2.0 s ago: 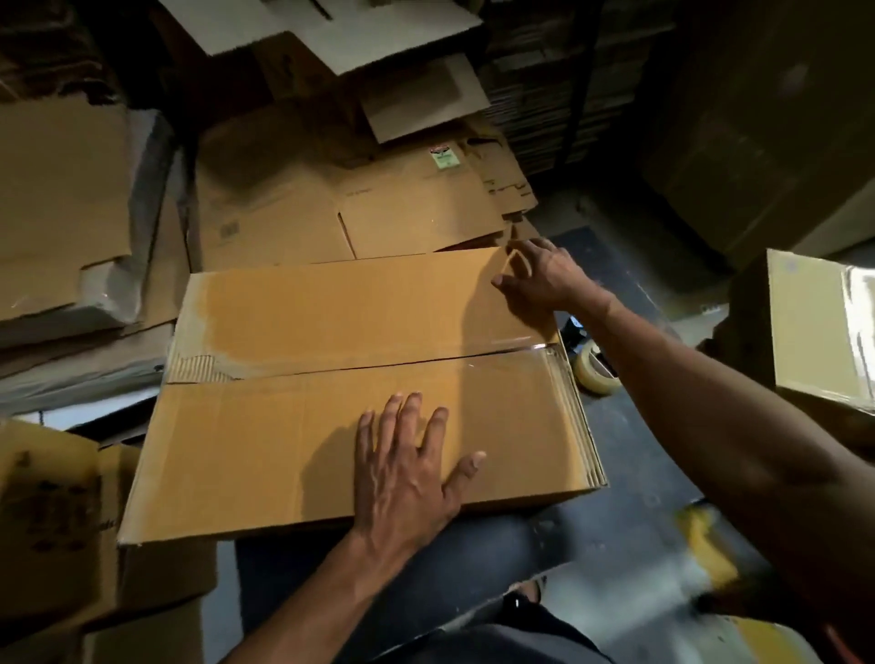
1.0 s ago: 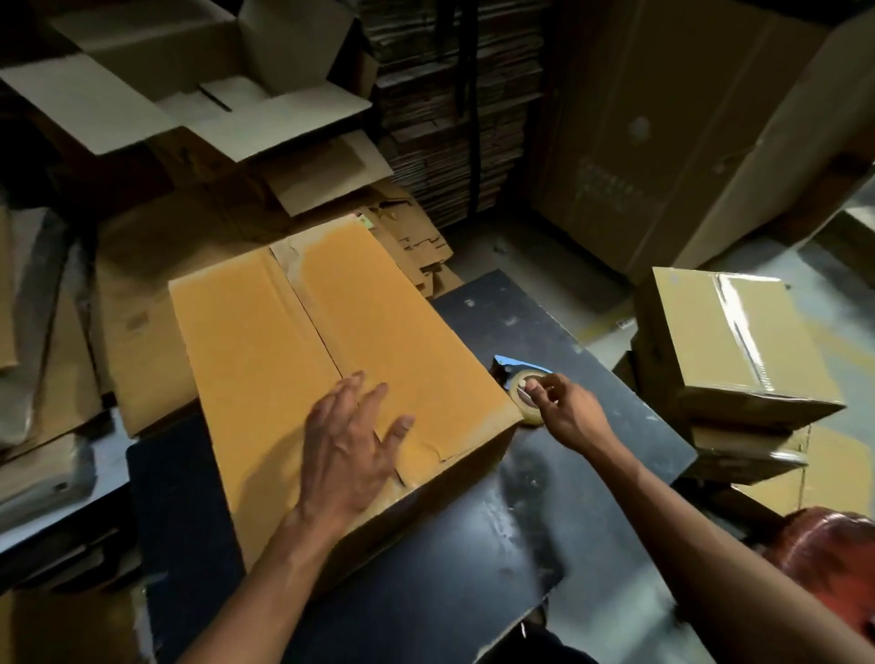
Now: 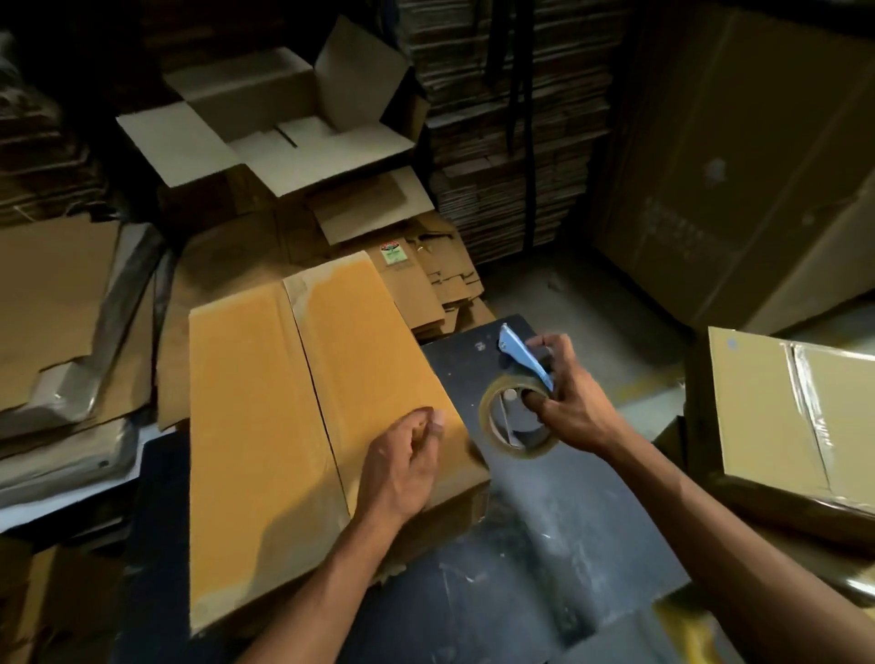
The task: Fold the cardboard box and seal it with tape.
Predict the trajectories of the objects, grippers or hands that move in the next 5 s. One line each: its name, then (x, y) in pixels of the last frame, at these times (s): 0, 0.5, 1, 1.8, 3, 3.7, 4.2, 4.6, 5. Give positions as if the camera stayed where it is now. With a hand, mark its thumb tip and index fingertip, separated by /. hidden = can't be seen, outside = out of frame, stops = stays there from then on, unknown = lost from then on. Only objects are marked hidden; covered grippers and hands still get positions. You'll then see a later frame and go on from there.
orange-brown cardboard box: (328, 438) (320, 429) (320, 429) (320, 429) (302, 433) (311, 435) (321, 445) (322, 440) (332, 435)
blue tape dispenser with tape roll: (520, 400) (153, 628) outside outside outside outside (418, 545) (464, 511) (490, 498)
left hand: (440, 409)/(441, 419) (235, 507)/(296, 506) (151, 627)/(169, 635) (181, 631)/(191, 646) (221, 627)/(248, 660) (243, 607)/(244, 579) (250, 613)/(254, 578) (317, 615)/(275, 563) (417, 543)/(431, 496)
right hand: (525, 396)/(529, 350) (342, 538)/(298, 453) (271, 612)/(202, 541) (286, 591)/(221, 542) (285, 595)/(224, 549) (303, 573)/(264, 535) (478, 501)/(409, 457) (501, 495)/(435, 450) (507, 489)/(443, 448)

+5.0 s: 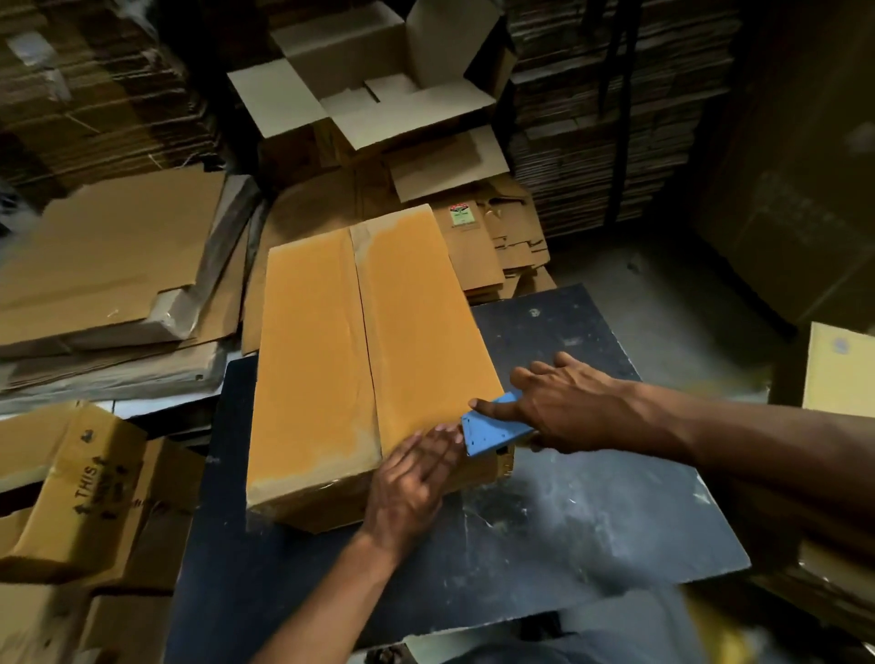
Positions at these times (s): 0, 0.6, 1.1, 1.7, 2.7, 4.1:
orange-brown cardboard box: (372, 367) (381, 366) (389, 365) (416, 346) (378, 368) (366, 366)
blue tape dispenser with tape roll: (496, 429) (596, 395) (551, 421) (596, 459) (591, 435) (591, 435)
left hand: (437, 474)/(453, 433) (425, 466)/(454, 438) (482, 464)/(470, 424) (541, 459)/(513, 424) (514, 385)/(515, 381) (514, 393)/(520, 373)
right hand: (526, 437)/(468, 388) (621, 408)/(570, 354) (583, 427)/(531, 392) (575, 432)/(578, 428) (525, 501)/(513, 427) (530, 437)/(534, 425)

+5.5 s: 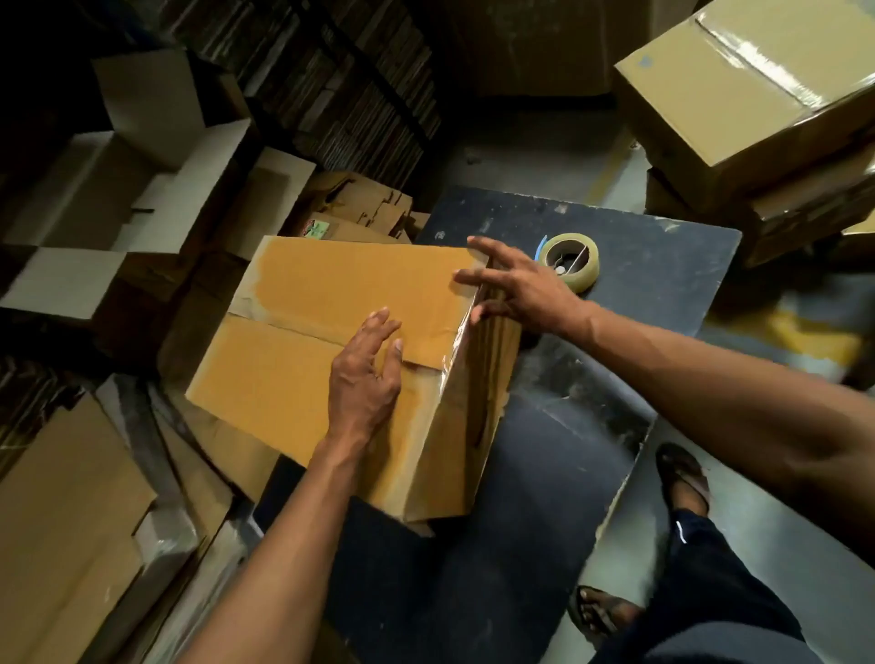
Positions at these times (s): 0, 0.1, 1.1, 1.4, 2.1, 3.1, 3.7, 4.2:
orange-brown cardboard box: (362, 363) (358, 359) (353, 367) (355, 370) (349, 378) (342, 380) (339, 388) (338, 395)
left hand: (396, 346)/(398, 323) (372, 373)/(375, 351) (401, 506)/(392, 435) (404, 504)/(391, 433) (424, 509)/(393, 431) (412, 481)/(396, 434) (421, 485)/(397, 441) (402, 512)/(382, 459)
right hand: (467, 316)/(455, 274) (464, 300)/(452, 254) (439, 440)/(412, 374) (418, 465)/(393, 408) (450, 502)/(403, 427) (428, 464)/(405, 424) (428, 462)/(402, 427) (404, 486)/(383, 438)

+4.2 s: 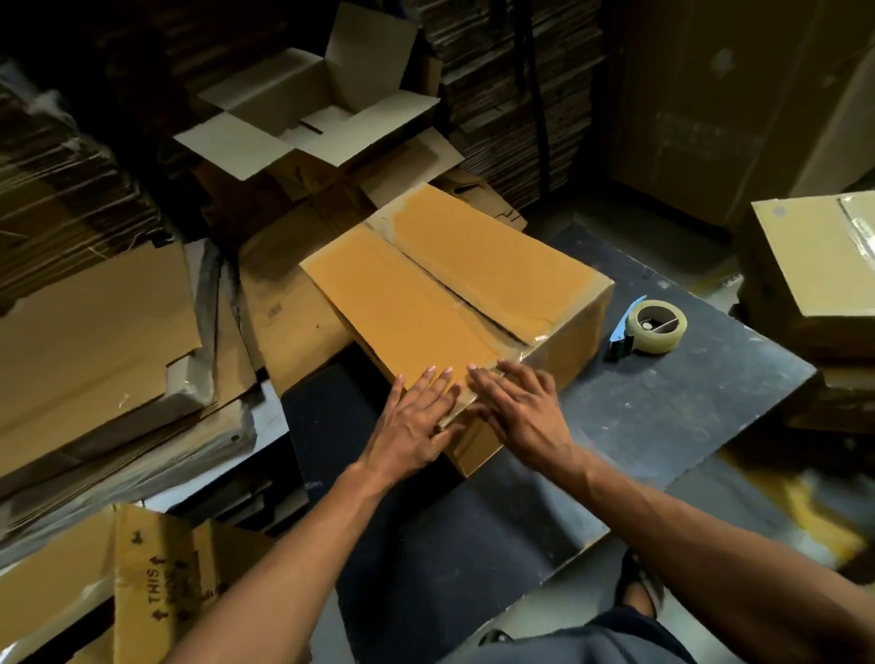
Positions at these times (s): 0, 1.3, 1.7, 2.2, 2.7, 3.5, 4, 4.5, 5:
orange-brown cardboard box: (458, 312) (403, 321) (394, 337) (403, 367) (425, 357) (459, 334) (458, 337) (449, 340) (449, 340)
blue tape dispenser with tape roll: (649, 329) (649, 329) (649, 329) (649, 329) (649, 329) (652, 324) (672, 349) (679, 327) (541, 343)
left hand: (458, 426)/(458, 382) (312, 430)/(322, 377) (431, 351)/(407, 346) (362, 401)/(314, 398) (376, 405)/(321, 385) (624, 312)/(576, 281) (610, 322)/(581, 286) (624, 285)/(648, 307) (498, 373)/(507, 361)
right hand: (474, 405)/(475, 362) (465, 344)/(460, 313) (541, 322)/(550, 323) (475, 318)/(480, 306) (524, 343)/(552, 327) (654, 315)/(627, 297) (668, 333)/(666, 324) (698, 338)/(670, 297) (553, 365)/(525, 309)

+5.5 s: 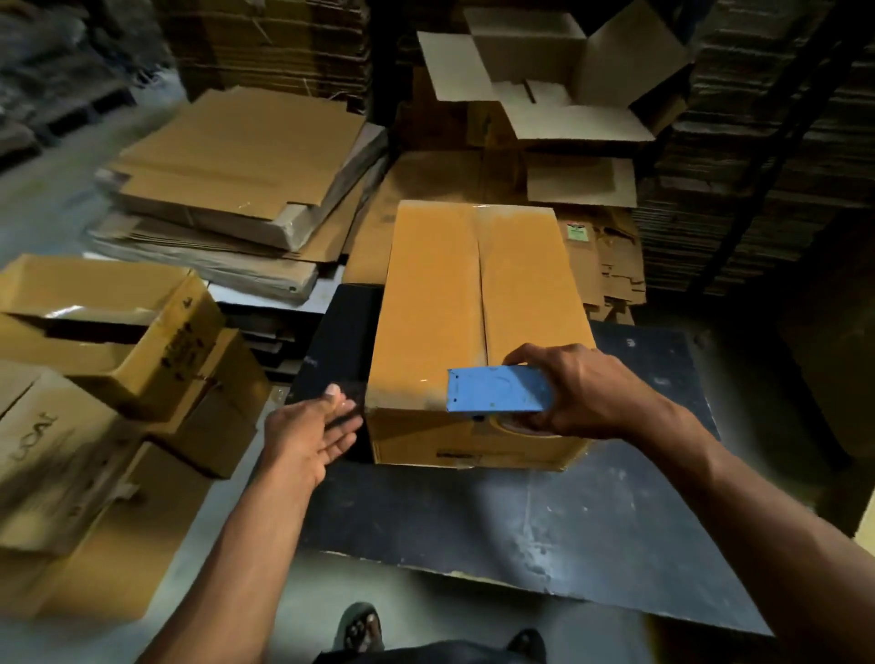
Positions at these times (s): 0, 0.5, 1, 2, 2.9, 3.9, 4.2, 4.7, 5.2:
orange-brown cardboard box: (481, 335) (481, 335) (481, 335) (470, 333) (474, 332) (482, 334) (485, 333) (492, 331) (503, 332)
blue tape dispenser with tape roll: (506, 396) (479, 403) (472, 399) (472, 399) (502, 410) (521, 416) (598, 420) (582, 418) (653, 411)
left hand: (339, 391)/(345, 398) (337, 400)/(335, 412) (345, 413)/(348, 424) (399, 455)/(363, 401) (384, 422)/(407, 404) (469, 467)/(468, 415) (459, 432)/(470, 410) (576, 455)/(564, 399) (567, 463)/(554, 407)
right hand: (508, 419)/(504, 357) (485, 420)/(475, 369) (469, 413)/(460, 372) (467, 416)/(454, 376) (505, 424)/(457, 386) (541, 401)/(493, 386) (623, 412)/(569, 396) (622, 424)/(578, 398) (697, 425)/(646, 389)

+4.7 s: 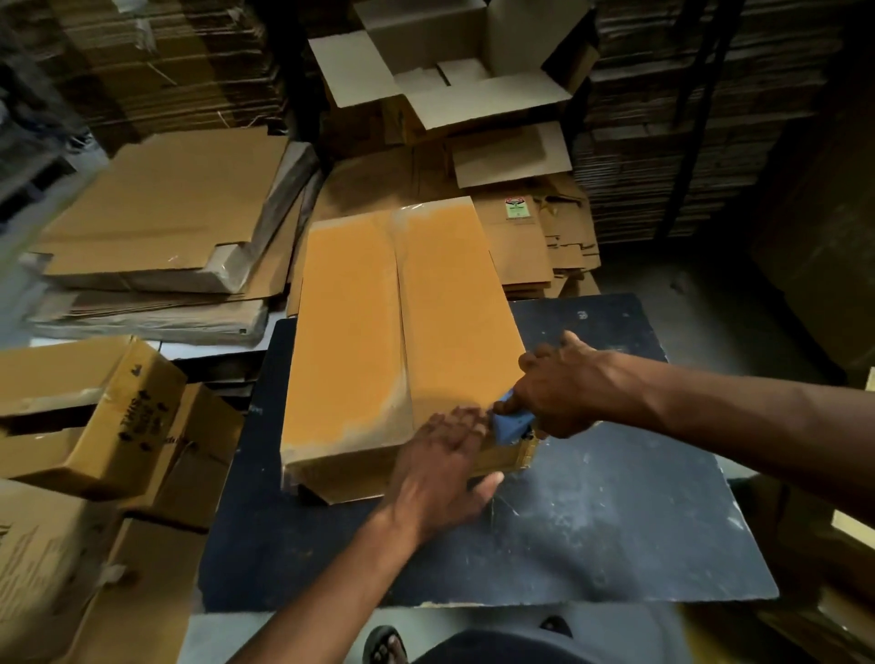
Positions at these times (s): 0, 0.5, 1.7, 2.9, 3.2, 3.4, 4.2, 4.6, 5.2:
orange-brown cardboard box: (403, 349) (429, 348) (522, 338) (478, 374) (411, 365) stops
blue tape dispenser with tape roll: (514, 420) (582, 397) (601, 422) (633, 453) stops
left hand: (499, 469)/(483, 408) (497, 476)/(479, 416) (568, 459)/(541, 423) (565, 403)/(546, 404) (549, 395)/(535, 407) (553, 397)/(534, 404) (552, 398)/(528, 400) stops
right hand: (539, 427)/(494, 406) (616, 412)/(560, 382) (593, 465)/(581, 441) (599, 442)/(567, 402) (508, 476)/(544, 421) (473, 474)/(541, 437) (475, 477)/(521, 435) (535, 411)/(541, 409) (561, 442)/(562, 421)

